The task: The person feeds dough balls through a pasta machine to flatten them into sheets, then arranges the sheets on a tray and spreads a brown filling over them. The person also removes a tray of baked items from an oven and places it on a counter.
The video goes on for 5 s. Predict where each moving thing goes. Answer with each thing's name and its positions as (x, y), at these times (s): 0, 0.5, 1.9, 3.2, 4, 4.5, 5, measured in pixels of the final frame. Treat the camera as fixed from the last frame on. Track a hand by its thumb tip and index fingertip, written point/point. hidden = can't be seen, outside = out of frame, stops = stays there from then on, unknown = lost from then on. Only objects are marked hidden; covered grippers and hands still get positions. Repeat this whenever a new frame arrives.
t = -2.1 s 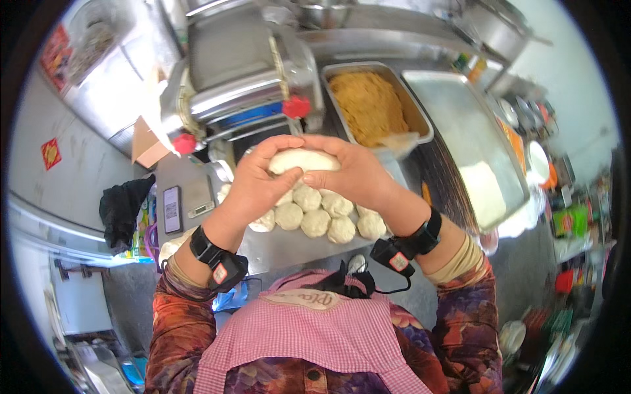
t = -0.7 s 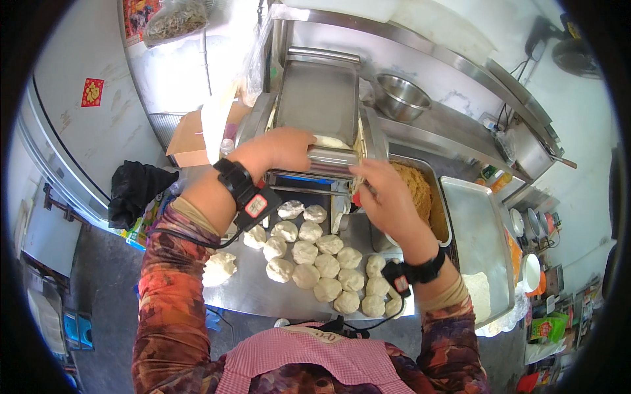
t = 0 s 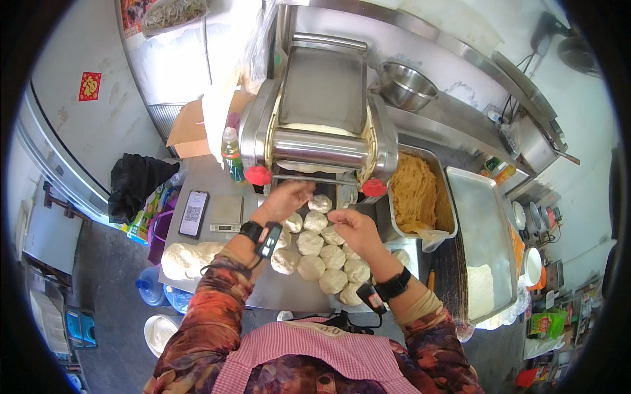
white dough piece: (315, 165) (309, 193) (451, 353) (503, 282) stops
left hand: (306, 182)/(312, 178) (296, 209)/(302, 196) (405, 343)/(411, 325) (489, 312)/(495, 309) (480, 262)/(479, 260) (481, 288)/(485, 269) (487, 302)/(484, 286)
right hand: (335, 227)/(331, 217) (329, 198)/(330, 189) (469, 359)/(454, 340) (508, 304)/(503, 299) (486, 298)/(485, 278) (498, 296)/(499, 281) (489, 297)/(482, 284)

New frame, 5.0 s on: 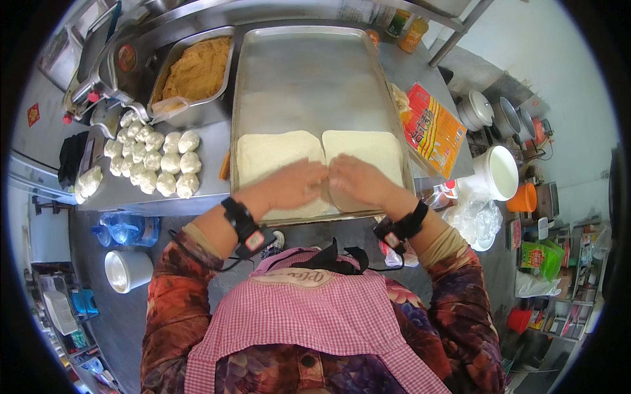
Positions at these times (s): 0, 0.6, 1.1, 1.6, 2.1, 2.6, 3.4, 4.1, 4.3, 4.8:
white dough piece: (137, 173) (137, 173) (137, 173) (145, 172) (131, 193) (105, 219) (75, 149) (100, 70) (100, 71) (79, 79)
left hand: (321, 198)/(327, 172) (257, 227)/(254, 205) (193, 202)/(195, 191) (150, 179)/(151, 165) (131, 197)/(133, 190) (107, 217)/(114, 201) (78, 153)/(79, 142) (86, 77)/(90, 73) (91, 77)/(93, 75) (77, 93)/(80, 82)
right hand: (333, 191)/(331, 170) (332, 212)/(336, 178) (330, 192)/(330, 170) (242, 184)/(239, 167) (211, 211)/(209, 196) (119, 242)/(116, 200) (82, 153)/(86, 140) (114, 59)/(116, 56) (113, 65)/(115, 63) (91, 109)/(83, 106)

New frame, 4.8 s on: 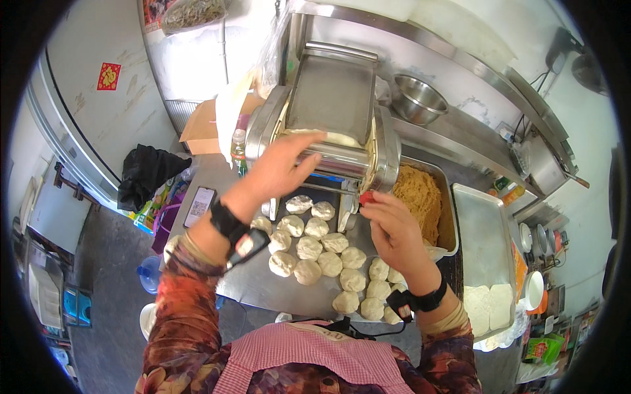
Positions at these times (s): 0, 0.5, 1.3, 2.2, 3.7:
white dough piece: (330, 139) (320, 176) (307, 213) (388, 316) (479, 261)
left hand: (314, 156)/(319, 141) (301, 170)/(302, 167) (287, 238)/(296, 225) (327, 305)/(342, 291) (457, 242)/(454, 238)
right hand: (376, 221)/(366, 211) (334, 227)/(329, 217) (332, 238)/(332, 215) (393, 300)/(374, 283) (486, 268)/(483, 268)

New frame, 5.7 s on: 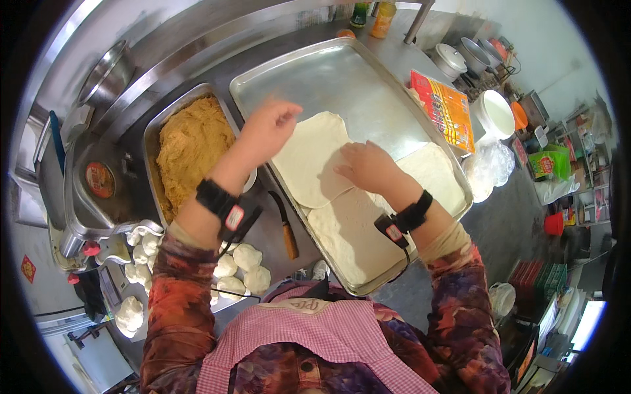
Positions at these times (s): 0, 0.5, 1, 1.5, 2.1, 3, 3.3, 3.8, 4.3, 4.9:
white dough piece: (142, 274) (142, 274) (142, 274) (142, 274) (142, 274) (152, 295) (146, 329) (108, 332) (87, 316) (58, 215)
left hand: (297, 126)/(302, 114) (311, 220)/(308, 212) (279, 244)/(282, 233) (227, 288)/(228, 282) (220, 296)/(221, 290) (167, 281)/(167, 272) (171, 304)/(174, 293) (132, 308)/(129, 289) (103, 296)/(101, 289) (54, 230)/(49, 219)
right hand: (339, 174)/(340, 148) (359, 205)/(349, 184) (335, 155)/(339, 141) (293, 146)/(278, 134) (364, 197)/(362, 177) (334, 236)/(326, 215) (216, 294)/(200, 278) (139, 314)/(125, 290) (105, 296)/(97, 279) (64, 206)/(62, 198)

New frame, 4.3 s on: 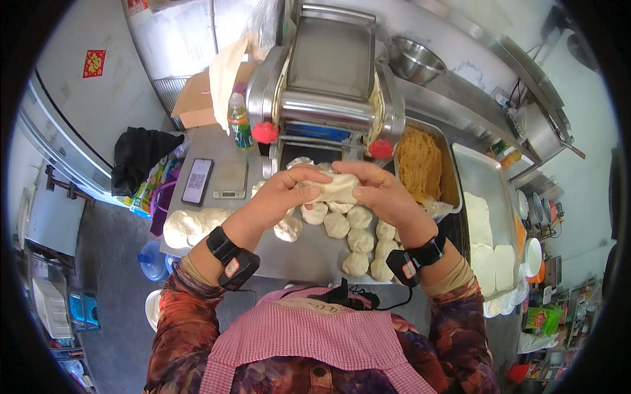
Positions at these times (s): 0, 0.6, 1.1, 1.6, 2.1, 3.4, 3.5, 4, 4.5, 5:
white dough piece: (331, 189) (329, 78) (331, 92) (346, 94) (322, 134) (344, 199) (367, 233) (497, 314) (525, 224) (509, 227)
left hand: (318, 190)/(327, 182) (299, 75)/(306, 61) (296, 106)/(304, 92) (331, 107)/(335, 94) (307, 136)/(309, 130) (330, 238)/(340, 220) (347, 257)/(357, 242) (449, 298)/(451, 289) (510, 209)/(506, 205) (486, 243)/(491, 238)
right hand: (345, 194)/(335, 171) (356, 86)/(353, 78) (363, 108)/(352, 96) (366, 164)/(356, 153) (331, 178)/(330, 169) (372, 219)/(358, 197) (386, 226)/(371, 207) (511, 307)/(491, 295) (527, 229)/(524, 222) (507, 247)/(503, 238)

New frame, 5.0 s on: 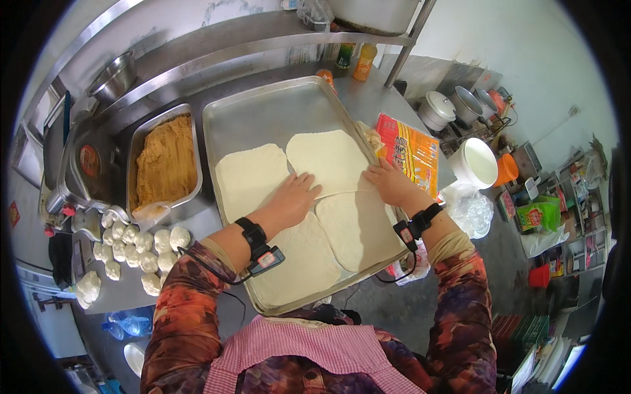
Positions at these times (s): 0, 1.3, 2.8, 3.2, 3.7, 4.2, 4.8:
left hand: (312, 200)/(322, 188) (307, 186)/(306, 182) (335, 140)/(338, 137) (341, 132)/(339, 130) (340, 121)/(340, 113) (277, 172)/(269, 153) (291, 191)/(283, 165)
right hand: (380, 183)/(366, 173) (347, 133)/(345, 132) (371, 172)/(367, 172) (372, 174)/(368, 172) (360, 181)/(365, 179) (315, 153)/(320, 132) (300, 194)/(297, 162)

